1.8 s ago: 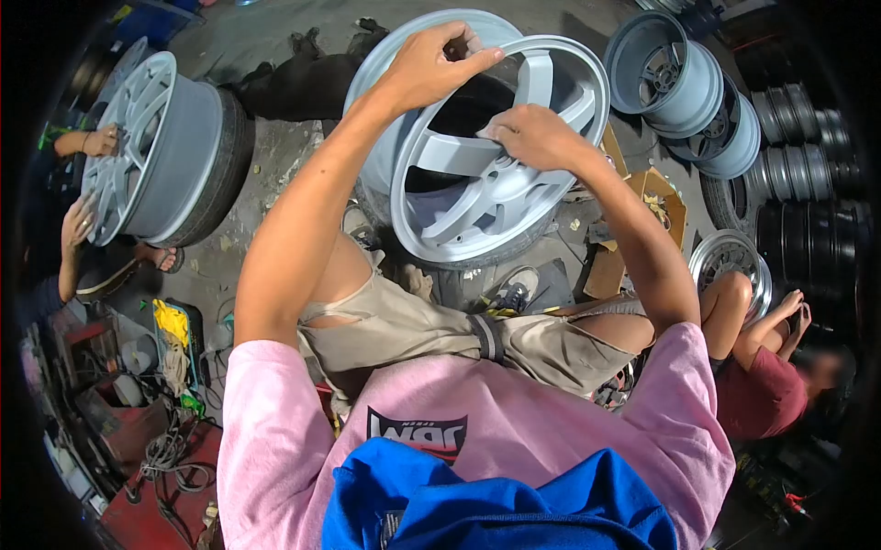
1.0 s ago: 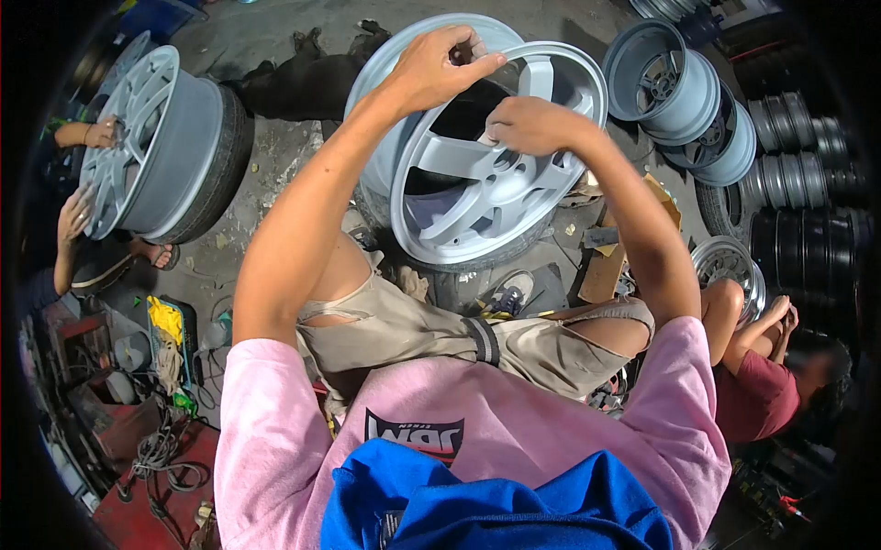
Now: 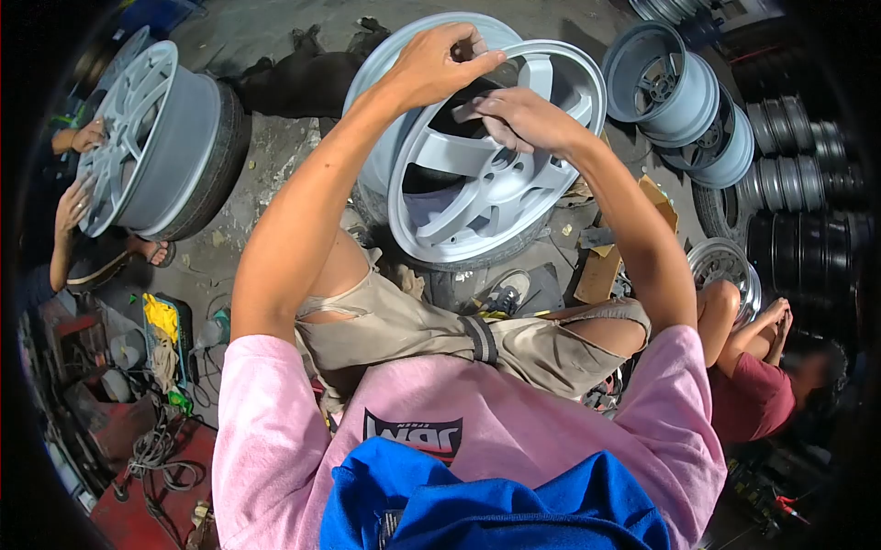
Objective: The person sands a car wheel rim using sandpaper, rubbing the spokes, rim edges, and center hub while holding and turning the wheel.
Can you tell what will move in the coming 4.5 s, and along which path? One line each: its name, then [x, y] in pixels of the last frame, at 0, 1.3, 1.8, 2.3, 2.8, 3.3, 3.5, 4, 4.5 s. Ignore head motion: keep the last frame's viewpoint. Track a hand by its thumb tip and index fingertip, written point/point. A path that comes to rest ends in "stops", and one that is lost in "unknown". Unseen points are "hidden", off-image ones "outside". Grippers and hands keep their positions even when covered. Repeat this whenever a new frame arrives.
light grey six-spoke wheel rim: [480, 148] [492, 140] [494, 140] [497, 139] [497, 142] [498, 141] [498, 140] [497, 140] [492, 144]
small piece of sandpaper: [468, 111] [542, 152] [539, 151] [539, 155] [510, 140] [512, 140] [511, 140] [511, 139] [510, 126]
left hand: [499, 61]/[472, 60] [529, 171]/[547, 152] [523, 176]/[543, 160] [526, 187]/[554, 172] [499, 197]/[532, 189] [510, 178]/[535, 166] [511, 181]/[532, 169] [516, 182]/[541, 170] [437, 44]/[457, 35]
right hand: [479, 115]/[479, 138] [509, 178]/[509, 171] [505, 179]/[505, 165] [503, 184]/[499, 165] [504, 178]/[500, 141] [498, 177]/[501, 144] [499, 178]/[501, 149] [500, 183]/[500, 152] [524, 160]/[512, 125]

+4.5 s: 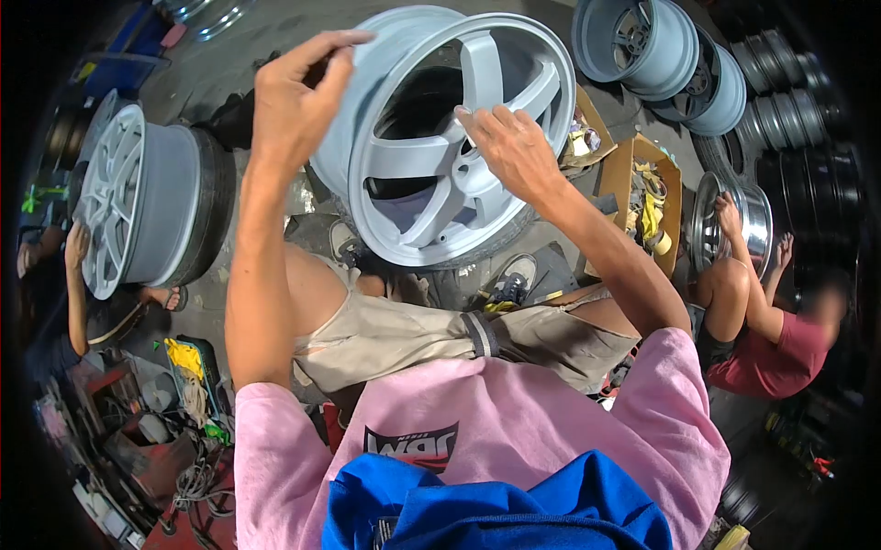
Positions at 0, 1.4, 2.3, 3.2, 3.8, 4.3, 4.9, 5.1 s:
small piece of sandpaper: [464, 114] [403, 138] [395, 144] [410, 141] [408, 130] [416, 148] [406, 138] [427, 136]
left hand: [346, 57]/[366, 40] [332, 55]/[328, 77] [318, 64]/[310, 76] [323, 64]/[316, 74] [323, 66]/[314, 74] [320, 67]/[314, 72] [339, 47]/[335, 45] [366, 36]/[368, 41]
right hand: [487, 146]/[465, 113] [416, 154]/[408, 140] [404, 159]/[395, 144] [420, 171]/[414, 143] [418, 150]/[414, 137] [421, 137]/[413, 135] [427, 164]/[409, 144] [448, 157]/[430, 137]

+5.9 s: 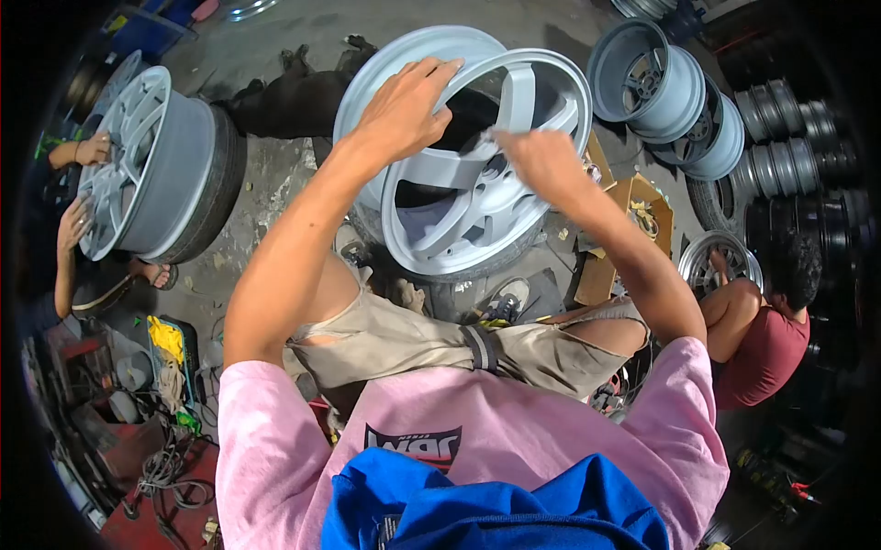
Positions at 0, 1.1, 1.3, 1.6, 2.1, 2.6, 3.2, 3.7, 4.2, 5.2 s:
light grey six-spoke wheel rim: [471, 154] [474, 153] [471, 153] [475, 153] [475, 152] [476, 151] [479, 155] [484, 160] [476, 159] [494, 168]
small piece of sandpaper: [489, 137] [499, 73] [504, 82] [499, 88] [499, 107] [496, 94] [501, 151] [513, 75] [538, 202] [492, 250]
left hand: [436, 106]/[459, 62] [450, 95]/[463, 61] [451, 96]/[463, 63] [447, 97]/[456, 64] [453, 97]/[462, 66] [451, 97]/[456, 68] [450, 103]/[452, 72] [439, 107]/[433, 76] [421, 158]/[374, 165] [474, 103]/[441, 91]
right hand: [511, 150]/[504, 138] [523, 92]/[494, 63] [529, 101]/[516, 84] [530, 112]/[500, 83] [537, 129]/[498, 100] [529, 117]/[497, 84] [519, 177]/[498, 148] [541, 102]/[510, 69] [539, 202]/[536, 198] [492, 241]/[481, 241]

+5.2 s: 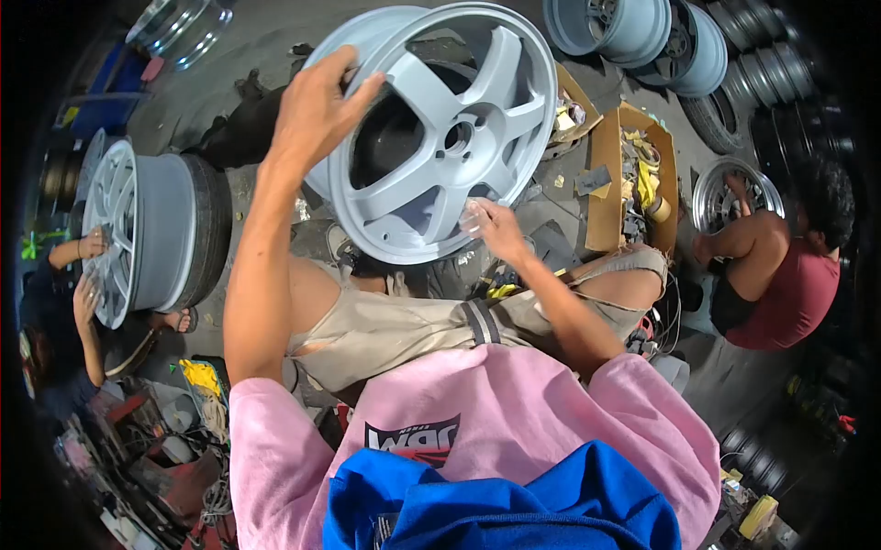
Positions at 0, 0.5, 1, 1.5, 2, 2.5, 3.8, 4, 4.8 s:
light grey six-spoke wheel rim: [440, 133] [443, 131] [443, 131] [477, 134] [457, 128] [456, 131] [445, 128] [440, 129] [434, 131]
small piece of sandpaper: [474, 216] [470, 160] [488, 160] [472, 172] [532, 192] [530, 196] [485, 123] stops
left hand: [380, 79]/[345, 79] [334, 51]/[334, 78] [334, 43]/[334, 67] [349, 46]/[349, 72] [511, 210]/[488, 199] [518, 171]/[496, 183] [462, 211]/[445, 193] [463, 208]/[445, 192] [473, 91]/[469, 109]
right hand: [470, 207]/[462, 209] [485, 176]/[475, 162] [507, 166]/[496, 151] [492, 166]/[478, 174] [536, 193]/[532, 192] [534, 201]/[532, 202] [500, 134]/[489, 123] [486, 138]/[482, 131] [488, 125]/[475, 130]

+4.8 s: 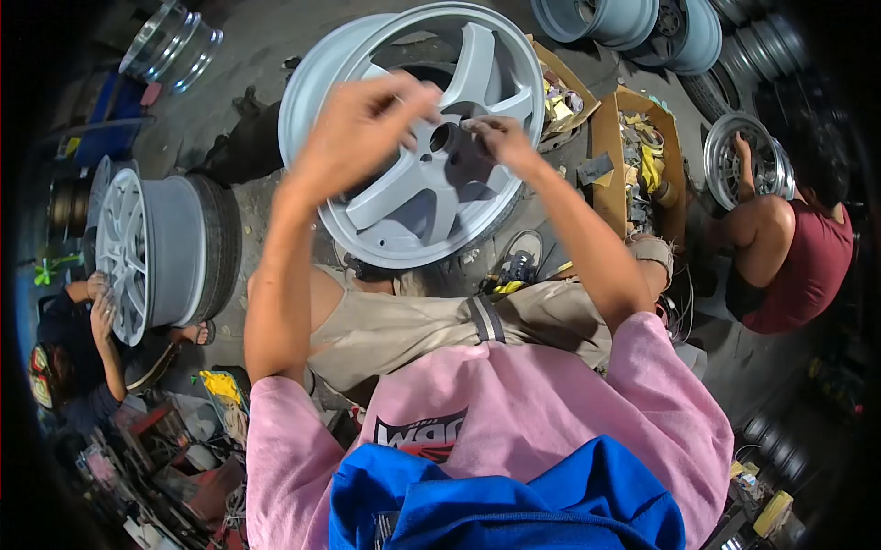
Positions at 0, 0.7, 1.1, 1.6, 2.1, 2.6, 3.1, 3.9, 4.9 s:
small piece of sandpaper: [471, 126] [441, 138] [439, 130] [428, 161] [448, 160] [464, 155] [443, 142] [462, 146] [506, 165]
left hand: [431, 97]/[433, 114] [240, 60]/[260, 70] [254, 57]/[273, 70] [271, 49]/[286, 64] [270, 52]/[282, 71] [322, 57]/[326, 59] [376, 69]/[368, 34] [347, 66]/[338, 49] [343, 58]/[320, 53]
right hand: [473, 123]/[461, 130] [432, 124]/[430, 133] [442, 133]/[449, 134] [452, 175]/[434, 160] [465, 162]/[450, 168] [476, 166]/[467, 153] [446, 143]/[437, 152] [472, 161]/[468, 145] [513, 163]/[508, 159]

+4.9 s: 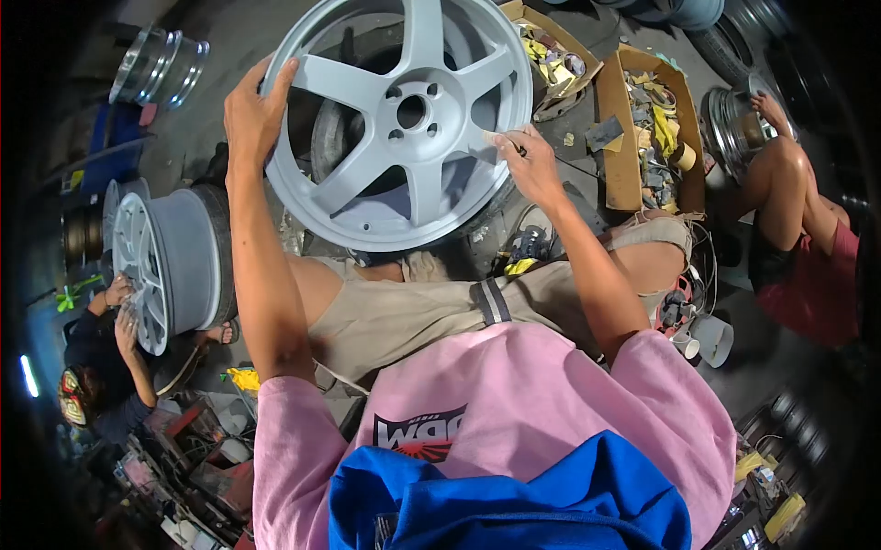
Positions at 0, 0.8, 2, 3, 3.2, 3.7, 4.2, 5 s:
light grey six-spoke wheel rim: [399, 117] [392, 108] [386, 118] [385, 119] [384, 119] [387, 121] [381, 119] [372, 123]
small piece of sandpaper: [496, 140] [457, 142] [393, 135] [396, 92] [390, 92] [399, 96] [398, 92] [441, 93]
left hand: [294, 61]/[277, 59] [281, 61]/[273, 68] [289, 60]/[279, 71] [290, 61]/[280, 73] [290, 60]/[279, 72] [292, 62]/[280, 80] [287, 61]/[279, 75] [287, 63]/[279, 71]
right hand: [501, 137]/[497, 133] [466, 157]/[455, 140] [409, 147]/[407, 143] [412, 98]/[412, 95] [407, 98]/[401, 95] [397, 90]/[386, 97] [402, 92]/[410, 99] [446, 88]/[442, 89]

